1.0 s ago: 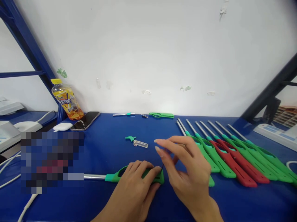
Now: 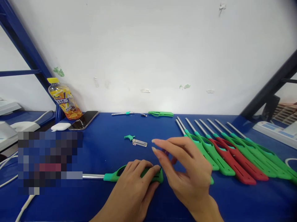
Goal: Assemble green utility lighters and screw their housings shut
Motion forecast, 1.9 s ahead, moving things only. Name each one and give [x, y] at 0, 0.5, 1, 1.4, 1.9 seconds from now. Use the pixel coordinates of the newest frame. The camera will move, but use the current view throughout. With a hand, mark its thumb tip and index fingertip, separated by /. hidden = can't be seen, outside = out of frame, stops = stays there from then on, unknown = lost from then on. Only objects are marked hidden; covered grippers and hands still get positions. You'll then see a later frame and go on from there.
right hand: [162, 150]/[154, 143] [165, 154]/[155, 149] [169, 157]/[156, 146] [168, 151]/[157, 143] [166, 150]/[154, 137]

